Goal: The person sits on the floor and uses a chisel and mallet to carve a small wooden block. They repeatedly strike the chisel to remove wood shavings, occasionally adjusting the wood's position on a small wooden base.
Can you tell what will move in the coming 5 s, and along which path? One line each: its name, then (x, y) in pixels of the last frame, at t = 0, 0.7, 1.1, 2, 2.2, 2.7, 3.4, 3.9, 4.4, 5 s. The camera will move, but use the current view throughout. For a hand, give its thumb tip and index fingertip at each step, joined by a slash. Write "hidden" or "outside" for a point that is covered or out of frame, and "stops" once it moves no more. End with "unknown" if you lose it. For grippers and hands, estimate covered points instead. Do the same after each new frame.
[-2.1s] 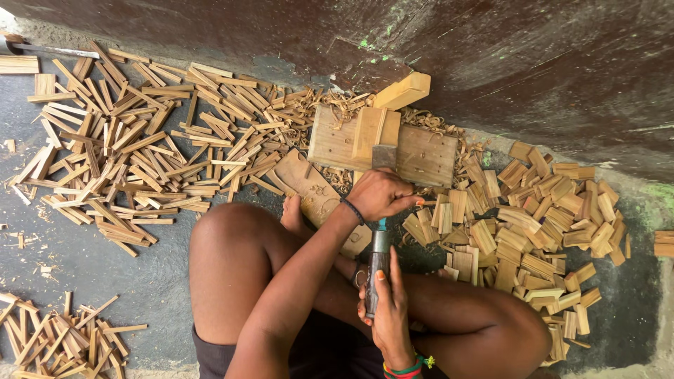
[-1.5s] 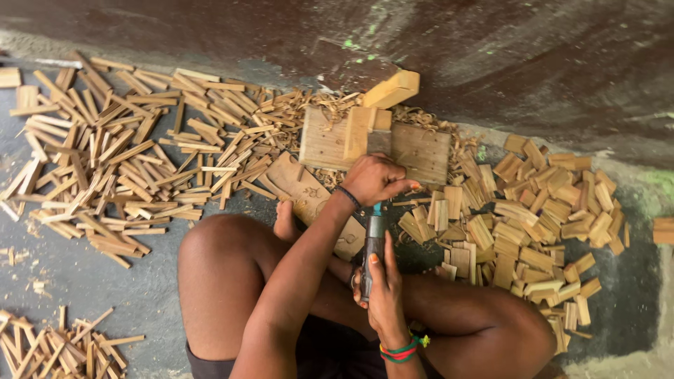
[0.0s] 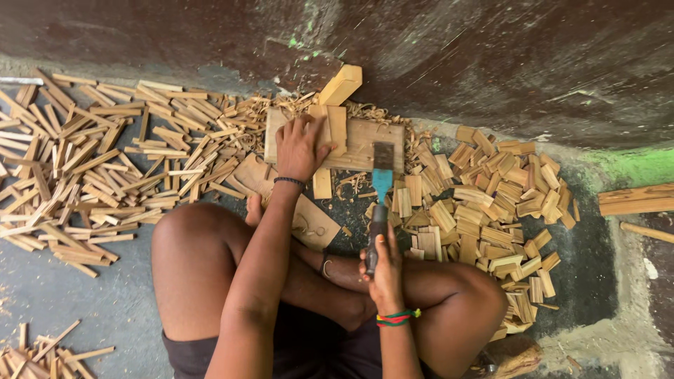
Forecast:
wide chisel with teal neck and dark handle: (381, 202) (368, 195) (369, 195) (354, 199) (350, 199) (351, 200) (348, 208) (352, 216) (347, 222) (345, 218)
thin wooden stick: (325, 119) (327, 116) (316, 116) (304, 125) (305, 124) (309, 124) (319, 123) (329, 126) stops
left hand: (333, 143)/(321, 117) (328, 146)/(322, 117) (328, 150)/(312, 118) (295, 142)/(288, 128) (297, 140)/(287, 130) (308, 134)/(297, 141) (319, 128)/(301, 138) (389, 205)/(380, 184) (386, 207)/(368, 204) (383, 205)/(353, 201)
right hand: (380, 236)/(383, 220) (363, 231)/(372, 214) (363, 230)/(373, 213) (347, 235)/(359, 218) (342, 237)/(356, 219) (342, 237)/(356, 220) (344, 248)/(356, 227) (359, 261)/(364, 238) (357, 265)/(356, 242) (345, 263)/(355, 238)

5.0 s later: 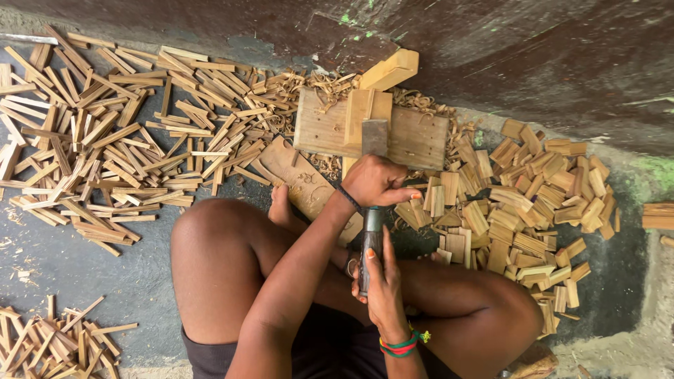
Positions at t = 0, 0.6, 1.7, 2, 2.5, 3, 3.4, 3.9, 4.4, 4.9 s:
wide chisel with teal neck and dark handle: (374, 204) (373, 170) (378, 195) (377, 186) (371, 176) (414, 168) (396, 202) (395, 205) (398, 216) (383, 213)
left hand: (417, 195)/(384, 187) (420, 161)/(390, 154) (414, 171)/(402, 171) (414, 165)/(400, 163) (406, 154)/(396, 152) (371, 139)/(365, 130) (372, 127)/(365, 103) (371, 126)/(372, 108) (367, 137)/(364, 90) (426, 208)/(418, 190)
right hand: (370, 251)/(382, 225) (365, 207)/(370, 188) (385, 239)/(384, 218) (382, 230)/(382, 208) (369, 213)/(366, 202) (415, 206)/(401, 207) (394, 240)/(394, 223) (394, 243)/(394, 226) (398, 256)/(396, 237) (390, 258)/(386, 236)

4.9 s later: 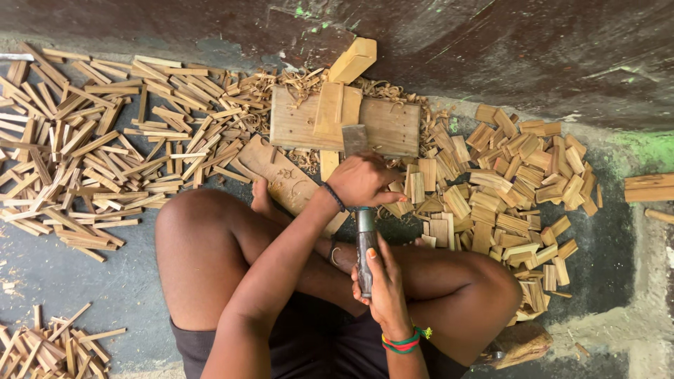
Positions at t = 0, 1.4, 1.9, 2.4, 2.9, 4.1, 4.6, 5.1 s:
wide chisel with teal neck and dark handle: (363, 206) (346, 193) (352, 166) (385, 157) (411, 192) (399, 196) (388, 197) (371, 205)
left hand: (404, 197)/(396, 181) (384, 172)/(368, 173) (387, 142)/(375, 143) (376, 140)/(363, 139) (350, 131)/(346, 106) (360, 139)/(353, 105) (351, 128)/(351, 104) (392, 175)/(387, 135)
right hand: (373, 249)/(369, 229) (349, 233)/(344, 219) (352, 200)/(346, 199) (398, 196)/(380, 202) (410, 226)/(400, 226) (399, 233)/(392, 227) (389, 236)/(384, 223) (378, 247)/(375, 230)

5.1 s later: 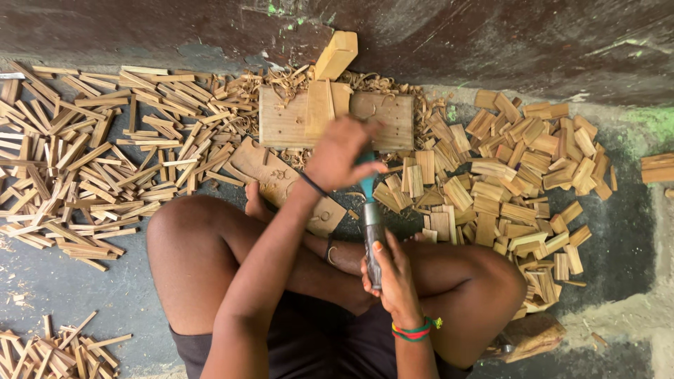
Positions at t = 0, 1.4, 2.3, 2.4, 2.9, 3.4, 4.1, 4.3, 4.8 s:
wide chisel with teal neck and dark handle: (369, 200) (346, 197) (387, 193) (382, 194) (385, 196) (382, 196) (378, 196) (380, 196) (372, 196)
left hand: (385, 169)/(379, 128) (372, 165)/(358, 167) (320, 138)/(281, 109) (315, 141)/(284, 108) (326, 126)/(289, 93) (317, 117)/(303, 105) (315, 107)/(302, 111) (322, 102)/(307, 107) (323, 127)/(308, 108)
right hand: (377, 243)/(374, 225) (368, 235)/(357, 227) (389, 233)/(383, 220) (385, 234)/(379, 221) (389, 234)/(383, 221) (384, 235)/(379, 222) (378, 236)/(377, 222) (379, 236)/(378, 221) (371, 237)/(373, 222)

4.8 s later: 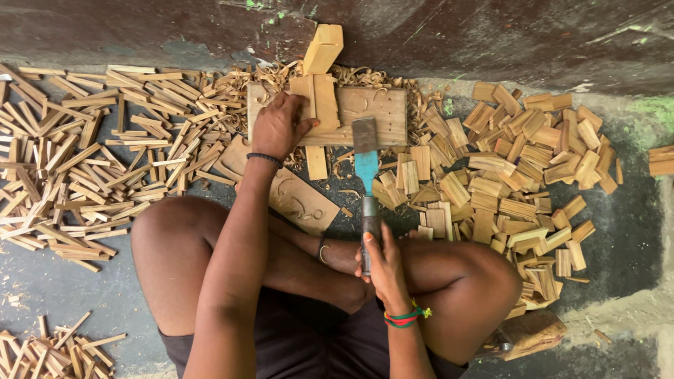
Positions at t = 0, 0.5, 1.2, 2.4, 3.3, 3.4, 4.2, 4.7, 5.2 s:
wide chisel with teal neck and dark handle: (369, 193) (361, 196) (354, 199) (344, 201) (345, 160) (355, 160) (349, 194) (344, 187) (341, 171)
left hand: (318, 123)/(302, 104) (321, 123)/(302, 94) (389, 187)/(375, 181) (381, 182)/(368, 182) (386, 141)/(374, 138) (402, 144)/(387, 138) (382, 168)/(369, 166) (381, 162)/(359, 164) (377, 145)/(356, 146)
right hand: (367, 234)/(369, 219) (366, 238)/(364, 223) (370, 242)/(362, 225) (349, 242)/(343, 236) (352, 196)/(345, 201) (370, 197)/(358, 202) (360, 235)/(352, 236) (347, 229)/(341, 233) (345, 209)/(340, 216)

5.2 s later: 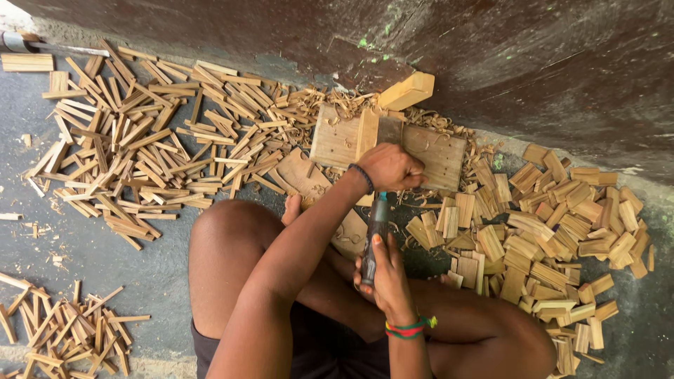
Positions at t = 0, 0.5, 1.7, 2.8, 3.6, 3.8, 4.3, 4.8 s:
wide chisel with teal neck and dark handle: (382, 196) (390, 177) (413, 211) (402, 224) (406, 217) (404, 215) (403, 195) (399, 184)
left hand: (423, 179)/(401, 175) (425, 163)/(412, 160) (383, 148)/(375, 128) (441, 212)/(421, 204) (447, 196)/(419, 193) (445, 195)/(418, 191) (445, 176)/(416, 173) (441, 163)/(424, 162)
right hand: (379, 234)/(371, 239) (395, 214)/(382, 219) (405, 252)/(401, 246) (411, 275)/(417, 245) (407, 267)/(421, 239) (404, 264)/(418, 236) (402, 243)/(416, 217) (407, 224)/(412, 200)

